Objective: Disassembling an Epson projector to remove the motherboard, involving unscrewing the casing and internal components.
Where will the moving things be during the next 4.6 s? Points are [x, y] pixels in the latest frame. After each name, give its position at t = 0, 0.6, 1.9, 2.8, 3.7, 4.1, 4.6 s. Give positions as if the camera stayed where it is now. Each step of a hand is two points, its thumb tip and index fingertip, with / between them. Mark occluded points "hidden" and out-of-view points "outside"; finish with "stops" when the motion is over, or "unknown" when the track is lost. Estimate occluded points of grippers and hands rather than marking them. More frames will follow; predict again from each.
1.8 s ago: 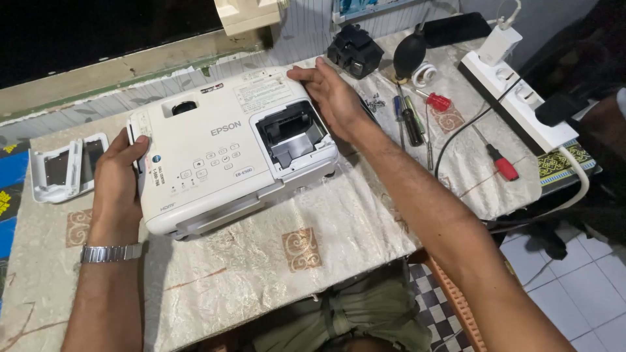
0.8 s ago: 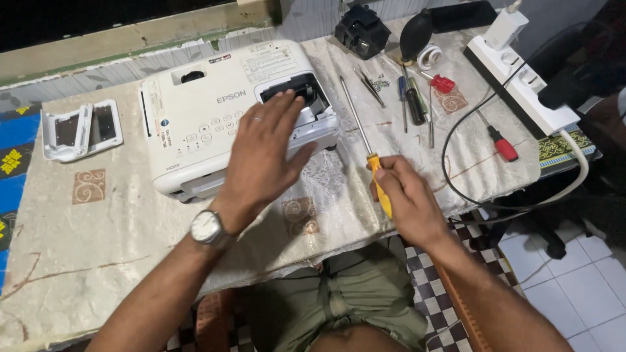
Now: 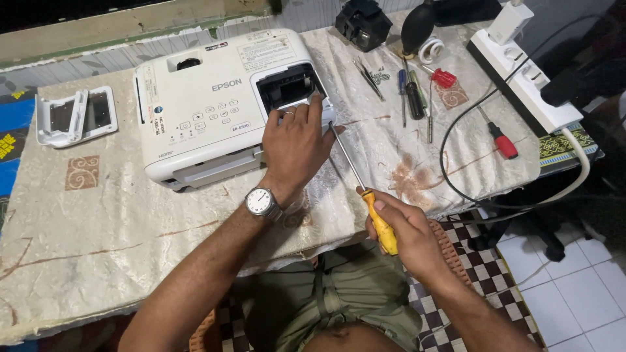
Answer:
left hand: [343, 126]/[317, 97] [341, 126]/[318, 98] [341, 142]/[360, 108] [337, 145]/[352, 131] [328, 127]/[332, 110] [343, 140]/[346, 135] [328, 133]/[333, 105]
right hand: [383, 206]/[363, 193] [377, 198]/[365, 186] [357, 185]/[359, 183] [362, 168]/[361, 175] [350, 156]/[348, 171] [350, 158]/[350, 169] [355, 166]/[353, 174]

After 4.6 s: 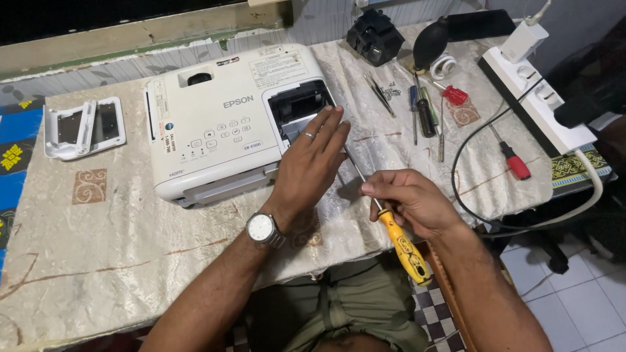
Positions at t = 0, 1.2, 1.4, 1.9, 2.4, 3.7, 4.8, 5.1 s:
yellow-handled screwdriver: [384, 213] [396, 164] [382, 158] [381, 143] [380, 141] hidden [344, 150] [344, 150]
left hand: [341, 152]/[347, 125] [366, 105]/[367, 108] [405, 96]/[399, 86] [404, 77]/[403, 83] [397, 84]/[392, 89] [186, 110]/[162, 111] [242, 121]/[222, 116] [235, 128]/[216, 130]
right hand: [369, 187]/[366, 195] [376, 131]/[380, 133] [372, 117]/[375, 133] [367, 120]/[371, 127] [375, 119]/[376, 118] [308, 91]/[324, 74] [323, 118]/[319, 71] [328, 119]/[322, 72]

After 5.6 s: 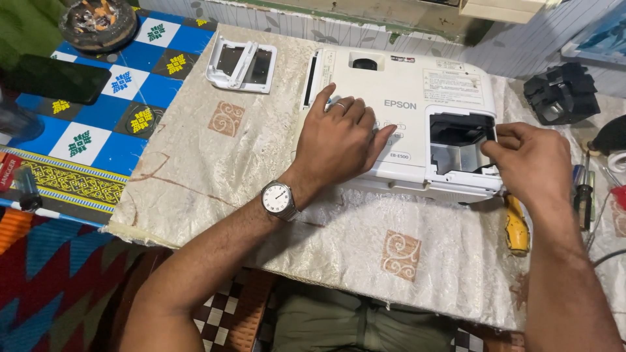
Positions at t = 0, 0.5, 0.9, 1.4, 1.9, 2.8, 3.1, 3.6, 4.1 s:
left hand: [394, 132]/[365, 123] [394, 132]/[366, 116] [389, 134]/[364, 115] [390, 135]/[364, 116] [389, 135]/[365, 113] [319, 92]/[315, 108] [310, 85]/[311, 90] [328, 100]/[309, 86] [354, 170]/[360, 141]
right hand: [482, 146]/[494, 130] [486, 145]/[495, 133] [486, 142]/[501, 130] [484, 143]/[493, 136] [485, 153]/[500, 144] [483, 146]/[495, 142] [490, 146]/[497, 141] [479, 145]/[490, 144] [502, 169]/[507, 158]

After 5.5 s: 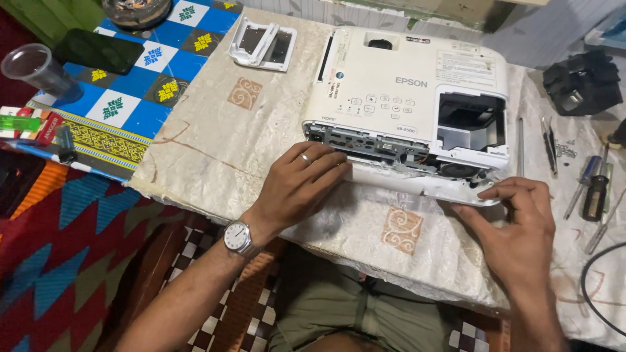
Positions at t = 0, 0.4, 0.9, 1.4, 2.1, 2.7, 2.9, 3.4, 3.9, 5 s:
white Epson projector top cover: [408, 95] [408, 95] [408, 95] [408, 95] [406, 90] [425, 74] [430, 68] [427, 65] [420, 66] [415, 66]
white projector rear panel with speaker grille: [401, 183] [398, 192] [399, 193] [391, 191] stops
left hand: [347, 172]/[345, 166] [340, 196]/[335, 193] [341, 184]/[328, 173] [315, 40]/[314, 42] [335, 27]/[330, 29] [337, 19]/[332, 16] [334, 11]/[358, 15] [335, 0]/[353, 5] [333, 4]/[358, 2] outside
right hand: [459, 207]/[482, 196] [471, 223]/[471, 211] [494, 212]/[486, 203] [509, 117]/[533, 110] [495, 99]/[511, 99] [538, 102]/[535, 82] [539, 109]/[545, 74] [501, 142]/[525, 72] [512, 129]/[526, 72] [469, 163]/[503, 77]

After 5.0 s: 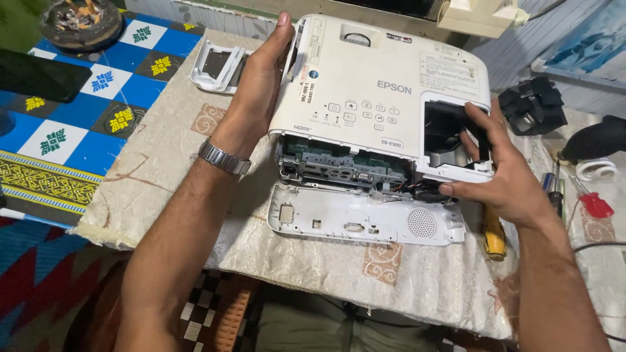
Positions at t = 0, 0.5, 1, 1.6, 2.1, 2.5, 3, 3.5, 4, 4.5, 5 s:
white Epson projector top cover: [386, 98] [398, 86] [394, 90] [395, 86] [397, 84] [395, 84] [395, 85] [395, 85] [397, 83] [394, 84] [406, 72]
left hand: [286, 20]/[296, 25] outside [264, 60]/[274, 51] [296, 132]/[286, 132] [290, 131]/[286, 118] [291, 133]/[281, 127] [290, 136]/[286, 127] [289, 128]/[283, 128] [305, 127]/[294, 122] [295, 117]/[292, 117] [289, 117]/[290, 96]
right hand: [442, 189]/[467, 104] [446, 193]/[469, 107] [460, 167]/[478, 159] [459, 160]/[478, 155] [460, 159]/[481, 154] [460, 163]/[481, 153] [460, 161]/[482, 153] [459, 164]/[483, 152] [460, 159]/[483, 149] [455, 158]/[479, 153] [464, 156]/[487, 148]

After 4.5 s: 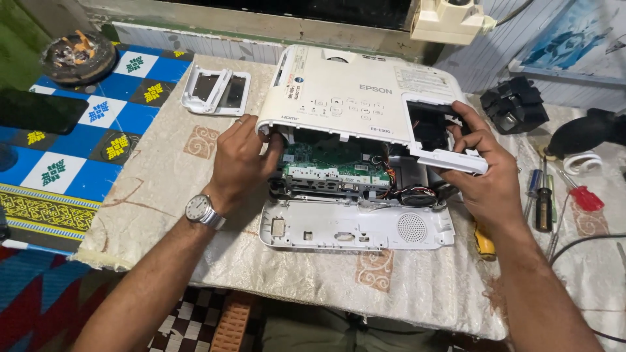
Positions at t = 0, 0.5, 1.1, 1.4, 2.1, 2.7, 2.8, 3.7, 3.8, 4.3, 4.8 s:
white Epson projector top cover: [370, 97] [379, 84] [374, 96] [381, 96] [368, 67] [173, 66] [131, 67] [154, 108] [154, 108] [162, 111] [177, 112]
left hand: [279, 134]/[276, 135] [271, 135]/[272, 116] [249, 80]/[273, 80] [274, 94]/[274, 79] [193, 68]/[200, 23] [39, 78]/[48, 68] [24, 73]/[33, 74] [130, 155]/[135, 152] [132, 154]/[137, 152] [139, 151]/[141, 157] [153, 154]/[164, 161]
right hand: [435, 163]/[456, 157] [444, 161]/[463, 152] [448, 162]/[465, 147] [457, 161]/[473, 150] [476, 154]/[513, 135] [369, 27]/[385, 19] [367, 10]/outside [435, 125]/[416, 117] [440, 127]/[422, 118] [446, 131]/[431, 121] [440, 135]/[422, 128]

